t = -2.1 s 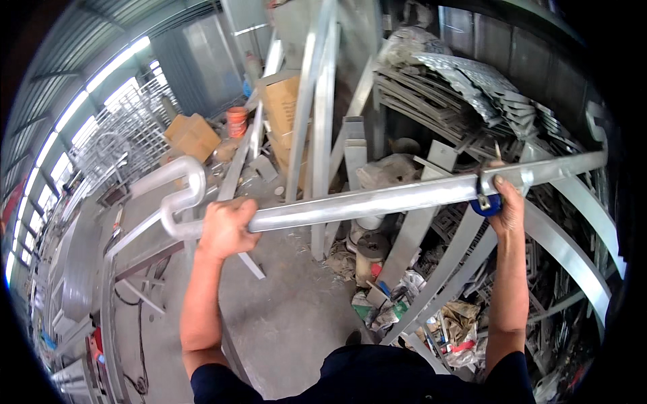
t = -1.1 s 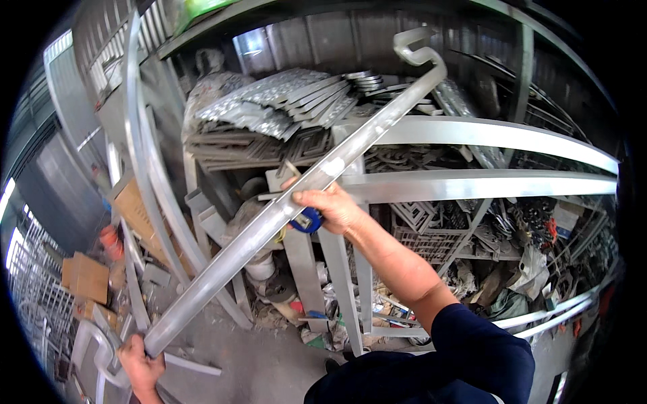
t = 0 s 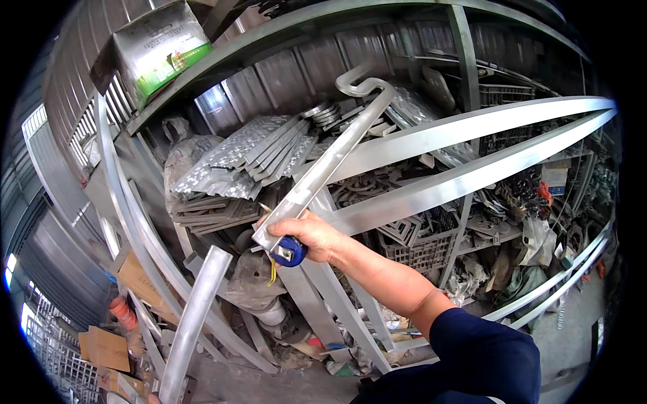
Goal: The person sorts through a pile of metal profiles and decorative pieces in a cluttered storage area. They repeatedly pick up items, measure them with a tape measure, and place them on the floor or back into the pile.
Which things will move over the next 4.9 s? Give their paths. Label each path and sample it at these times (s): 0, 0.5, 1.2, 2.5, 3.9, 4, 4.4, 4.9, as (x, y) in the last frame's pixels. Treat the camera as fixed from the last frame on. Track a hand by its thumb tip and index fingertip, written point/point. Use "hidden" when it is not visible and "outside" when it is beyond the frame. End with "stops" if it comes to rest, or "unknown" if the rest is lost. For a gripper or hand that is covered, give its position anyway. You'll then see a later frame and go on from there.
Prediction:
S-bend metal profile: (185, 343) (151, 257) (229, 145) hidden (198, 164) stops
S-bend metal profile: (346, 144) (347, 145) (353, 137) (354, 137) (358, 140) (359, 136) (352, 146) (353, 143)
S-bend metal profile: hidden hidden hidden (236, 108) (188, 318) (192, 320) (184, 335) (139, 279)
blue tape measure: (288, 251) (316, 253) (344, 272) (326, 269) (303, 246) (300, 247) (297, 246) (315, 258)
left hand: outside/(158, 394) (149, 300)/(138, 281) (244, 154)/(239, 143) (192, 183)/(177, 176) (233, 263)/(230, 263) (230, 267)/(229, 263) (233, 264)/(225, 269) (237, 293)/(218, 287)
right hand: (272, 231)/(260, 227) (298, 232)/(288, 230) (323, 252)/(312, 252) (304, 250)/(294, 252) (287, 224)/(277, 221) (285, 223)/(276, 221) (284, 221)/(276, 217) (300, 235)/(290, 235)

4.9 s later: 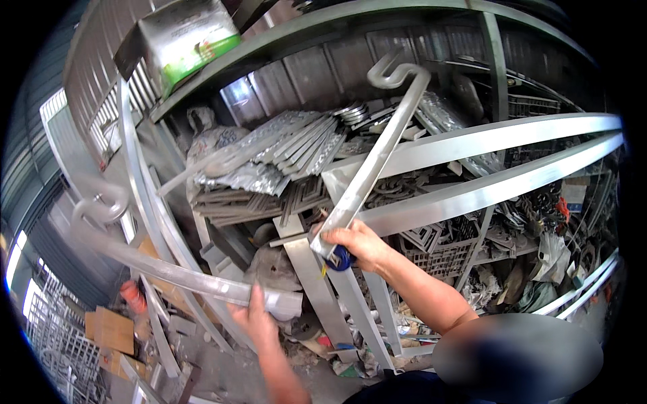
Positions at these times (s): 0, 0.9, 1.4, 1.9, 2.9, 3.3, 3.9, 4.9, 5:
S-bend metal profile: (384, 146) (384, 149) (385, 145) (384, 144) (383, 143) (382, 147) (335, 118) hidden hidden
S-bend metal profile: (157, 268) (279, 131) (293, 133) (305, 124) (304, 119) hidden hidden hidden hidden
blue tape measure: (339, 259) (381, 282) (379, 282) (374, 281) (367, 281) (366, 281) (392, 306) (440, 331) (438, 334)
left hand: (257, 289)/(238, 281) (262, 159)/(249, 148) (296, 144)/(286, 144) (297, 139)/(290, 140) (288, 139)/(279, 142) (367, 229)/(362, 234) (308, 178)/(304, 173) (217, 156)/(204, 159) (205, 170)/(189, 173)
right hand: (326, 235)/(316, 234) (372, 260)/(355, 260) (365, 264)/(353, 262) (359, 264)/(347, 261) (353, 262)/(340, 261) (353, 258)/(340, 260) (391, 308)/(382, 300) (426, 320)/(422, 319) (428, 321)/(423, 321)

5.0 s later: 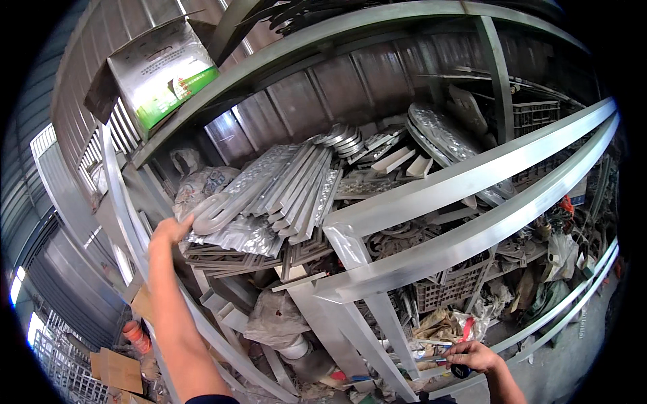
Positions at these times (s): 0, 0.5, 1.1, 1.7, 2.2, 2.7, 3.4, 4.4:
S-bend metal profile: (214, 210) (170, 195) (160, 228) (232, 335) (237, 284) (212, 228) (271, 182) hidden
blue tape measure: (460, 369) (436, 373) (445, 292) hidden hidden (260, 307) hidden hidden
left hand: (193, 221)/(177, 225) (124, 199)/(109, 192) (96, 324)/(88, 322) (116, 283)/(111, 273) (298, 402)/(259, 356) (214, 332)/(196, 309) (260, 190)/(255, 188) (235, 205)/(223, 202)
right hand: (448, 359)/(443, 357) (421, 368)/(415, 365) (434, 299)/(426, 272) (356, 376)/(356, 373) (244, 316)/(246, 318) (258, 318)/(262, 311) (398, 274)/(395, 264) (401, 270)/(397, 261)

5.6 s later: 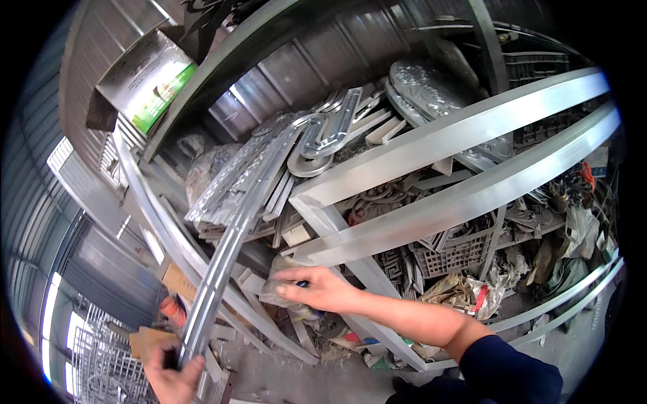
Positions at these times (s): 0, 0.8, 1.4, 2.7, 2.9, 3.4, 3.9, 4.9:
S-bend metal profile: (243, 222) (230, 319) outside outside outside outside outside (228, 372)
S-bend metal profile: (253, 214) (250, 326) (298, 261) (229, 288) (224, 286) (204, 297) (213, 294) (242, 348)
blue tape measure: (300, 287) (300, 374) hidden (252, 309) (243, 313) (226, 326) (235, 338) hidden
left hand: (207, 353)/(186, 340) (322, 390)/(306, 375) (221, 397)/(221, 391) outside outside outside outside outside
right hand: (288, 285)/(281, 278) (289, 392)/(280, 374) (327, 331)/(322, 314) (213, 298)/(227, 287) (208, 304)/(221, 292) (191, 318)/(201, 306) (203, 333)/(206, 320) outside

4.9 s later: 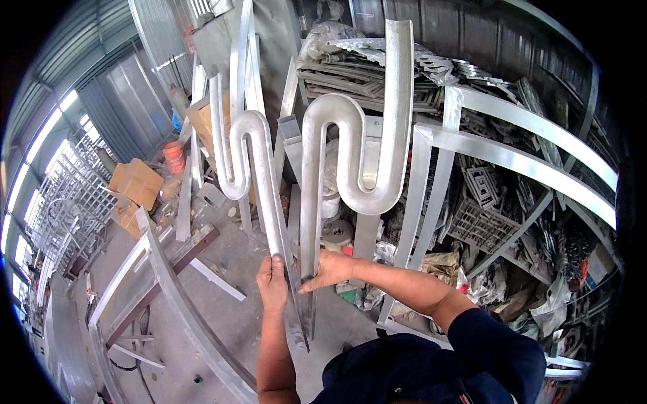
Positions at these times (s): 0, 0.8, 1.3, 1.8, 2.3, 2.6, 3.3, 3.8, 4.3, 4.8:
S-bend metal profile: (269, 202) (205, 321) (199, 331) (195, 337) (207, 331) (210, 330) (208, 320) (197, 334) (220, 367) outside
S-bend metal profile: (312, 177) (379, 151) (371, 156) (379, 157) (380, 150) (371, 141) (400, 154) (414, 157) (414, 179) (359, 201)
blue tape measure: hidden (358, 195) (355, 198) (366, 198) (364, 194) (363, 183) (389, 202) (398, 208) (404, 228) hidden
left hand: (275, 257)/(281, 263) (189, 331)/(193, 325) (184, 339)/(187, 336) (187, 338)/(191, 336) (190, 340)/(197, 336) (189, 342)/(198, 334) (195, 329)/(200, 327) (195, 329)/(199, 330) (225, 354)/(229, 358) (254, 388)/(258, 390)
right hand: (306, 289)/(298, 269) (342, 177)/(344, 163) (340, 181)/(342, 166) (347, 181)/(347, 170) (347, 177)/(346, 165) (346, 168)/(343, 154) (367, 176)/(369, 171) (381, 188)/(383, 180) (385, 210)/(389, 203) (341, 249)/(341, 239)

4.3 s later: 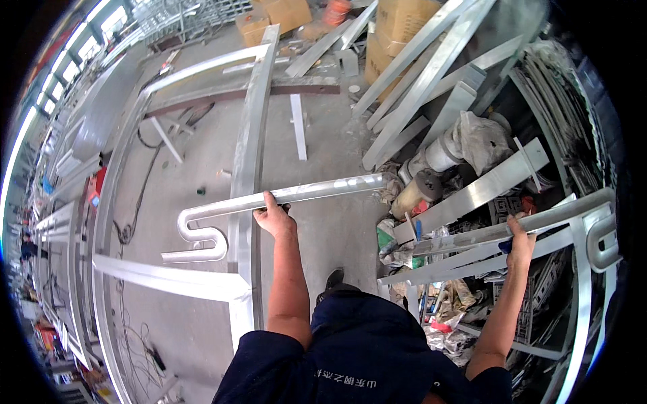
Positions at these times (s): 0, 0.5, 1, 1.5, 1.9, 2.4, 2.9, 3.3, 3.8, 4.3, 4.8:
S-bend metal profile: (258, 201) (236, 253) (221, 254) (228, 242) (228, 242) (228, 242) hidden hidden hidden hidden hidden
S-bend metal profile: (536, 222) (492, 189) (477, 186) (444, 166) (380, 158) (369, 166) (467, 128) (599, 180) hidden hidden hidden
blue tape measure: (506, 245) hidden hidden hidden (379, 215) (364, 213) (412, 202) (555, 203) (485, 301) (433, 345) (453, 320)
left hand: (266, 192)/(265, 198) (252, 240)/(252, 245) (232, 246)/(233, 247) (284, 247)/(277, 238) (337, 262)/(336, 258) (310, 247)/(308, 246) (346, 243)/(340, 234) (469, 202)/(467, 182) unknown
right hand: (511, 218)/(516, 217) (456, 206)/(463, 199) (435, 215)/(442, 207) (399, 206)/(404, 203) (362, 190)/(365, 191) (354, 189)/(354, 189) (405, 174)/(404, 175) (556, 195)/(552, 184) (473, 319)/(468, 316) (444, 336)/(442, 335) (460, 311)/(458, 310)

